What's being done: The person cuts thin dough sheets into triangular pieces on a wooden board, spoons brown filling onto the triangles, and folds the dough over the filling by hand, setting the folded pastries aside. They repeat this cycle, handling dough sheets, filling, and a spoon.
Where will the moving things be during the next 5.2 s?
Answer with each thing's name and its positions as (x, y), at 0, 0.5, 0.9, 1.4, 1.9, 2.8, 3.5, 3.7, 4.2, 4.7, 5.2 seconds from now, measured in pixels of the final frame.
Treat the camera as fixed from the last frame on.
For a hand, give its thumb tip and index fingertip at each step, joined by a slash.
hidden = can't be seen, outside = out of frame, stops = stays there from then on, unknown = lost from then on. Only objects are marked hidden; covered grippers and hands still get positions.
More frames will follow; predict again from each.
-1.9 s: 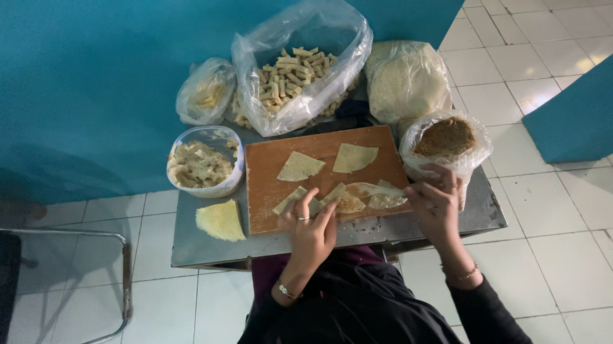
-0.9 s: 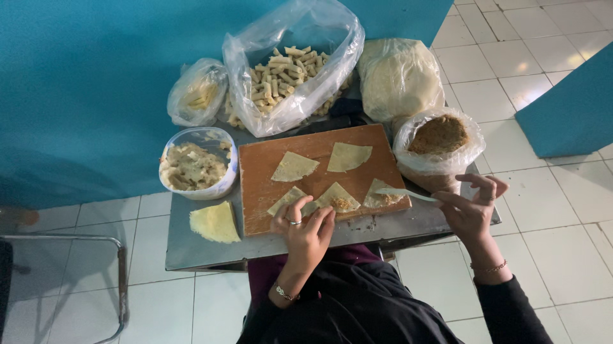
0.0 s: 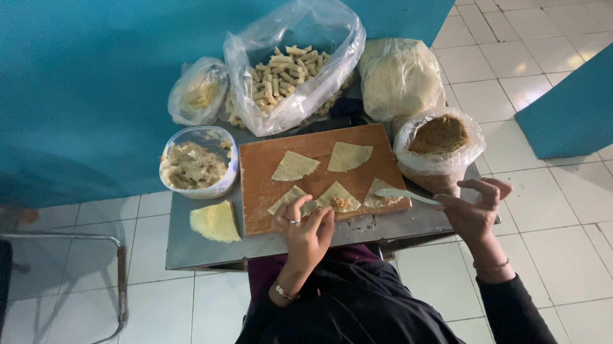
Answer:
white plastic spoon: (408, 194) (418, 200) (416, 201) (415, 201) (417, 199) (455, 194) (462, 196) (480, 201) (496, 192) (504, 169) (451, 146)
left hand: (331, 215)/(329, 211) (330, 214)/(328, 209) (329, 214)/(327, 209) (328, 214)/(327, 209) (328, 214)/(327, 210) (404, 236)/(398, 201) (405, 275)/(399, 228) (460, 289)/(470, 246) (448, 256)/(451, 213) (479, 272)/(490, 266) (459, 284)/(444, 284)
right hand: (431, 204)/(437, 199) (447, 204)/(450, 200) (443, 207)/(446, 203) (442, 207)/(445, 203) (443, 206)/(445, 201) (479, 206)/(481, 207) (492, 211)/(493, 214) (518, 216)/(520, 221) (532, 219)/(529, 219) (537, 197)/(540, 196) (450, 136)/(458, 139)

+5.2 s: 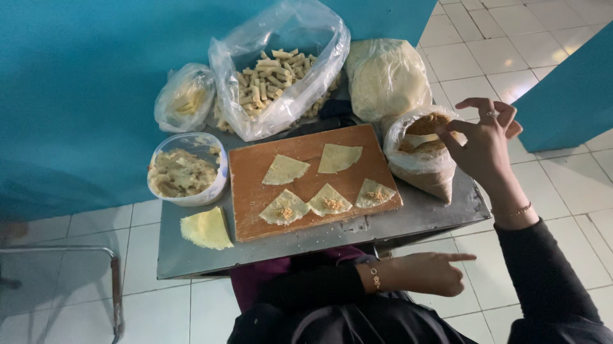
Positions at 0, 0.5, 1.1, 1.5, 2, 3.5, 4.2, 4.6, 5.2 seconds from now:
white plastic spoon: (441, 143) (450, 127) (360, 130) (351, 133) (357, 133) (301, 152) stops
left hand: (454, 280)/(440, 281) (453, 279)/(462, 275) (331, 176)/(338, 154) (317, 170)/(335, 150) (319, 173)/(334, 154) (277, 194)/(286, 166) (277, 198)/(285, 172) (278, 197)/(282, 175) (279, 182)/(276, 175)
right hand: (439, 134)/(448, 136) (470, 115)/(472, 122) (371, 115)/(373, 114) (360, 119)/(362, 115) (368, 122)/(369, 119) (319, 145)/(322, 141) stops

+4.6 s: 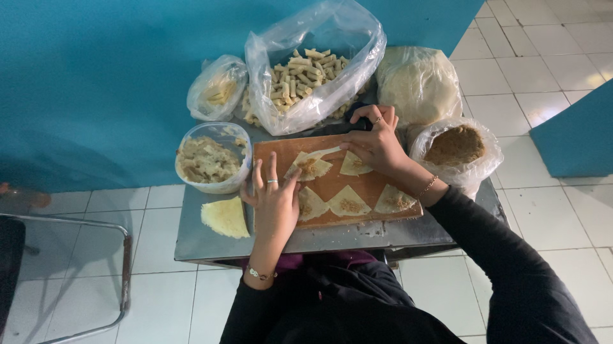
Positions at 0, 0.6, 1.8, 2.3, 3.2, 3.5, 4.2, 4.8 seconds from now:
white plastic spoon: (324, 152) (324, 151) (453, 157) stops
triangular dough wrapper with filling: (311, 204) (311, 204) (311, 204) (310, 216) (309, 206) (309, 205) (301, 205) (298, 200)
left hand: (293, 193)/(299, 173) (296, 179)/(294, 172) (277, 207)/(266, 201) (281, 209)/(277, 209) (299, 204)/(299, 196) (303, 207)/(307, 192) (300, 217)/(302, 206) (301, 212)/(303, 205)
right hand: (344, 149)/(346, 143) (344, 148)/(346, 143) (356, 206)/(360, 196) (326, 211)/(329, 205) (314, 209)/(315, 204) (313, 209)/(314, 204) (317, 220)/(317, 202) (315, 218)/(317, 202)

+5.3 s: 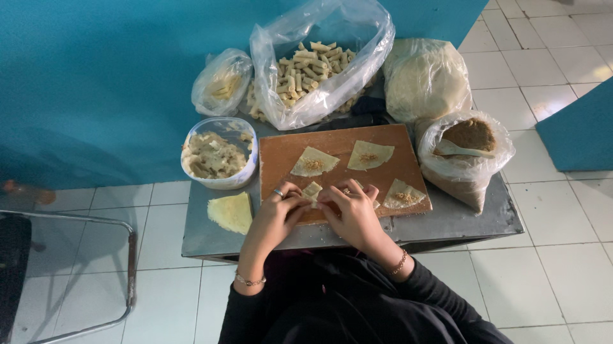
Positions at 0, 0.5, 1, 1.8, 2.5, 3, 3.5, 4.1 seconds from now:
left hand: (308, 211)/(307, 202) (306, 201)/(306, 196) (310, 209)/(305, 202) (306, 203)/(305, 199) (305, 203)/(306, 197) (303, 204)/(302, 199) (297, 200)/(304, 193) (304, 198)/(306, 183)
right hand: (321, 207)/(322, 201) (317, 205)/(314, 196) (314, 203)/(314, 197) (315, 207)/(314, 199) (313, 206)/(311, 196) (317, 203)/(310, 198) (322, 202)/(311, 193) (327, 196)/(314, 184)

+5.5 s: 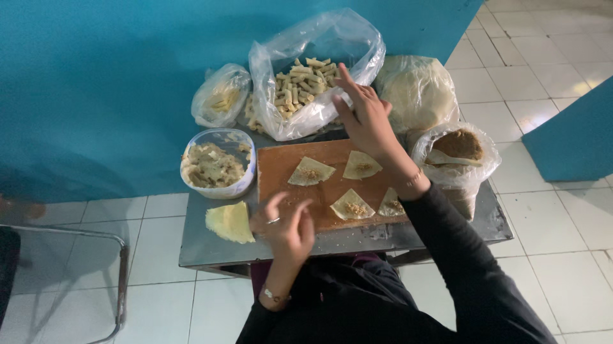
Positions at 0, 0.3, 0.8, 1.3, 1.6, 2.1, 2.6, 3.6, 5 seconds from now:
left hand: (304, 213)/(308, 201) (325, 211)/(318, 204) (336, 213)/(332, 206) (344, 210)/(345, 197) (350, 214)/(353, 199) (346, 220)/(346, 203) (338, 218)/(350, 207) (349, 208)/(340, 192) (341, 203)/(340, 199)
right hand: (335, 108)/(339, 78) (374, 177)/(372, 162) (367, 217)/(373, 204) (361, 218)/(366, 196) (359, 218)/(364, 190) (353, 221)/(353, 191) (357, 229)/(356, 193) (355, 213)/(355, 207) (348, 205)/(353, 202)

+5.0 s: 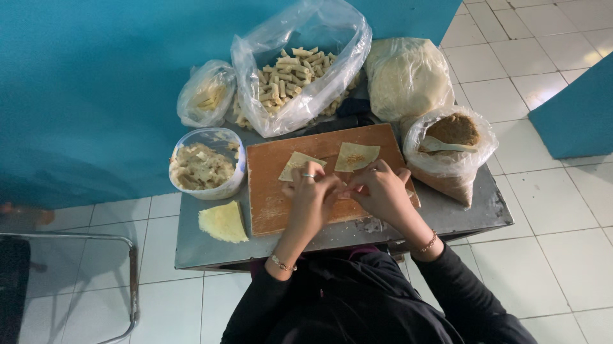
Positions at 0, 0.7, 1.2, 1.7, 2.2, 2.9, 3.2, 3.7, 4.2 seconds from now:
triangular dough wrapper with filling: (343, 191) (344, 191) (344, 189) (343, 188) (342, 183) (338, 178) (328, 206) hidden hidden
left hand: (339, 195)/(337, 191) (340, 199)/(338, 192) (334, 197)/(342, 185) (332, 199)/(341, 187) (330, 194)/(336, 179) (319, 194)/(327, 173) (296, 195)/(295, 180) (340, 201)/(337, 193) (379, 207)/(370, 200)
right hand: (346, 196)/(350, 193) (352, 202)/(348, 194) (348, 200)/(347, 188) (352, 194)/(347, 187) (358, 199)/(346, 180) (346, 185)/(344, 175) (338, 199)/(332, 195) (372, 159)/(371, 129) (410, 201)/(415, 191)

